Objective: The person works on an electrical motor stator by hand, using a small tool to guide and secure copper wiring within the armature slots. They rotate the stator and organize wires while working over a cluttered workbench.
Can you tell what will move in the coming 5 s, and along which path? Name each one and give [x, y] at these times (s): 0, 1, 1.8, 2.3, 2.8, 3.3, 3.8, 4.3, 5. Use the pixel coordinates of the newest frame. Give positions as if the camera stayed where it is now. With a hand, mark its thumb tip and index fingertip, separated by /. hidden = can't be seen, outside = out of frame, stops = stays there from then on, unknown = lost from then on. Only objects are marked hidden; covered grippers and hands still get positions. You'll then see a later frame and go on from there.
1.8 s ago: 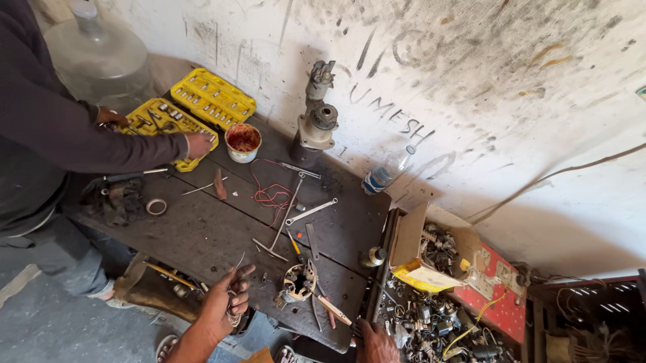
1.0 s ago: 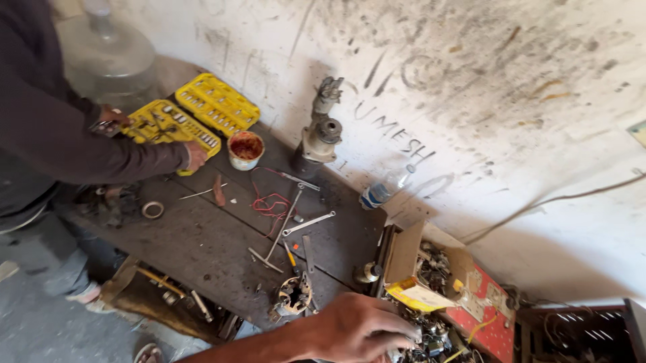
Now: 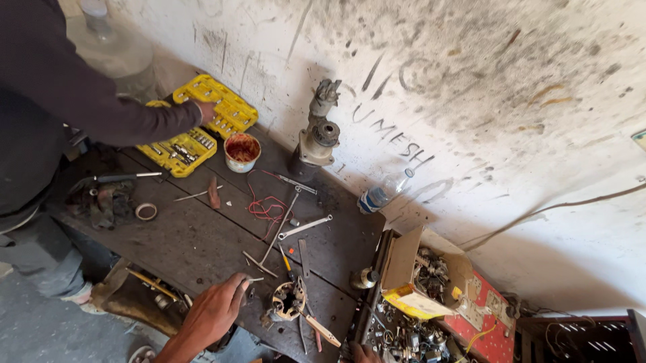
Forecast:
soldering iron: [328, 336] [314, 344] [313, 346] [311, 342] [316, 343] [333, 346] [343, 349] [337, 351] [316, 353]
coil of solder wire: [248, 281] [255, 304] [253, 309] [251, 305] [238, 286] [246, 262] hidden hidden [255, 305]
left hand: [246, 287]/[244, 282] [257, 306]/[257, 298] [255, 310]/[254, 304] [258, 307]/[256, 301] [252, 307]/[234, 297] [263, 292]/[254, 257] [269, 329]/[293, 276] [275, 329]/[296, 272] [252, 311]/[254, 299]
right hand: [340, 354]/[347, 331] outside/[340, 357] outside/[336, 361] outside/[338, 353] outside/[343, 351] outside outside outside outside

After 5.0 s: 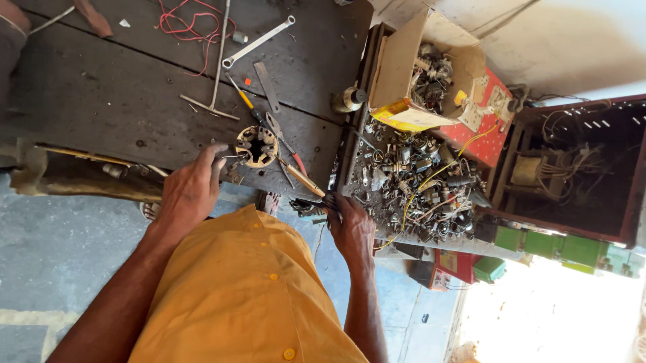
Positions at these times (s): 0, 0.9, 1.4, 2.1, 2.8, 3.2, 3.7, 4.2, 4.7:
soldering iron: [311, 186] [308, 186] [310, 180] [312, 168] [313, 171] stops
coil of solder wire: [224, 157] [239, 155] [213, 154] [198, 157] [189, 159] [202, 156] [209, 153] [191, 140] [232, 75]
left hand: [222, 164]/[221, 150] [246, 159]/[238, 153] [221, 152]/[213, 148] [206, 156]/[196, 153] [197, 158]/[186, 155] [212, 155]/[200, 152] [214, 154]/[203, 149] [202, 138]/[190, 134] [271, 74]/[253, 64]
right hand: [327, 209]/[334, 195] [324, 210]/[334, 194] [336, 204]/[341, 190] [351, 183]/[348, 170] [353, 184]/[347, 172] [350, 189]/[344, 174] [348, 192]/[344, 178] [349, 188]/[344, 174] [344, 193]/[342, 179]

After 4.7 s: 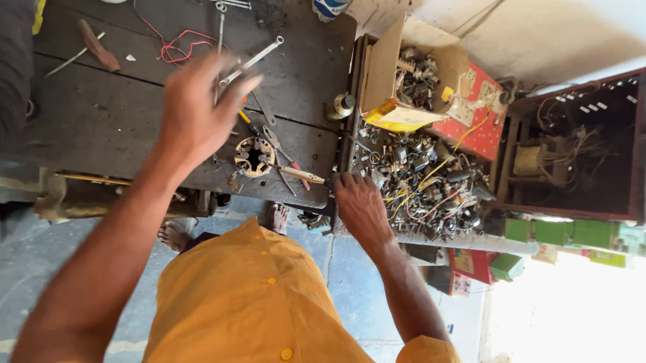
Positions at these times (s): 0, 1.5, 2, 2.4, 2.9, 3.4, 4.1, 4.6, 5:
soldering iron: [309, 177] [311, 186] [312, 184] [309, 182] [316, 188] [308, 183] [296, 188] [304, 195] [301, 195]
coil of solder wire: [222, 86] [168, 168] [170, 167] [170, 167] [170, 169] [175, 171] [182, 175] [229, 166] [238, 167]
left hand: [257, 81]/[240, 74] [186, 162]/[178, 160] [188, 160]/[181, 158] [190, 158]/[182, 157] [188, 163]/[181, 162] [191, 166]/[184, 165] [198, 170]/[190, 167] [242, 163]/[237, 159] [249, 167]/[241, 163]
right hand: [343, 193]/[340, 180] [332, 203]/[338, 193] [332, 204]/[339, 189] [339, 200]/[338, 185] [332, 211]/[338, 199] [314, 206]/[323, 204] [302, 214]/[312, 215] [312, 222]/[322, 220] [311, 220]/[317, 215]

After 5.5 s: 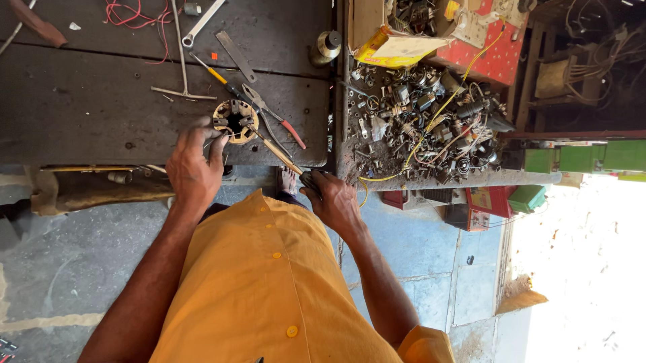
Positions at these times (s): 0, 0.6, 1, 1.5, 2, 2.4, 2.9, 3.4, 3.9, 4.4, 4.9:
coil of solder wire: [210, 143] [214, 143] [220, 142] [222, 138] [203, 134] [192, 137] [161, 137] [161, 155] [193, 161] [198, 163] [200, 164]
left hand: [225, 137]/[213, 134] [229, 137]/[218, 134] [234, 136]/[223, 132] [234, 133]/[224, 128] [218, 127]/[207, 124] [216, 129]/[206, 114] [196, 137]/[186, 123] [186, 151]/[177, 148] [206, 155]/[197, 156] [211, 154]/[201, 154] [212, 152]/[202, 152]
right hand: [302, 189]/[310, 183] [300, 192]/[309, 181] [299, 195]/[306, 188] [296, 199]/[308, 195] [291, 196]/[305, 194] [289, 197]/[299, 193] [298, 194]/[307, 190] [298, 195]/[308, 189] [311, 189]/[318, 183] [311, 188]/[321, 183] [313, 184]/[322, 178]

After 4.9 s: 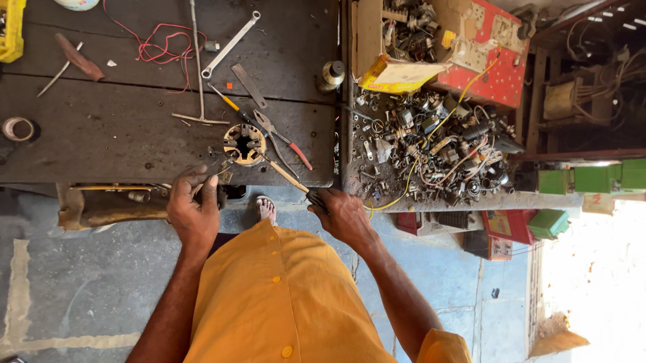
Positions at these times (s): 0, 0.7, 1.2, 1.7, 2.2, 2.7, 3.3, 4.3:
soldering iron: [295, 182] [300, 167] [301, 153] [303, 151] [322, 142] [320, 143] [325, 149] [304, 139]
coil of solder wire: [199, 189] [183, 196] [165, 205] [176, 202] [152, 151] [117, 132] stops
left hand: [214, 178]/[205, 178] [202, 183]/[194, 183] [186, 190]/[177, 191] [192, 188]/[196, 189] [167, 145]/[160, 141] [220, 177]/[194, 109] [244, 145]/[219, 116] [249, 150]/[253, 142]
right hand: [310, 209]/[319, 203] [326, 185]/[336, 176] [331, 158]/[335, 150] [324, 175]/[329, 156] [326, 178]/[331, 162] [325, 182]/[332, 167] [328, 184]/[334, 172] [312, 177]/[316, 165]

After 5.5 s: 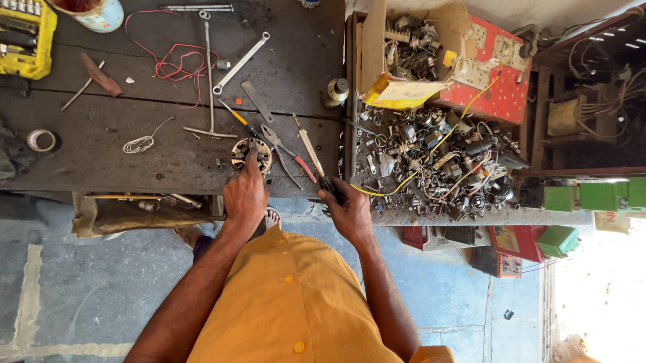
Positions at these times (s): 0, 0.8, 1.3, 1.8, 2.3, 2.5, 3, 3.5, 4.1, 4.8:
soldering iron: [314, 158] [307, 160] [302, 185] [310, 188] [313, 186] [312, 186] [313, 186] [309, 184] [303, 186] [302, 184]
left hand: [256, 181]/[249, 153] [261, 177]/[252, 152] [233, 180]/[197, 152] [253, 164]/[277, 145] [259, 161]/[269, 155] [258, 160]/[276, 145] [260, 160]/[259, 159] [256, 165]/[264, 144] [246, 184]/[214, 134] [199, 204]/[156, 177]
right hand: [319, 192]/[328, 185] [313, 191]/[321, 183] [320, 207]/[327, 194] [324, 212]/[332, 201] [325, 212]/[336, 201] [325, 211]/[335, 202] [326, 212]/[335, 199] [326, 206]/[332, 197] [325, 205]/[329, 192] [323, 203]/[327, 191]

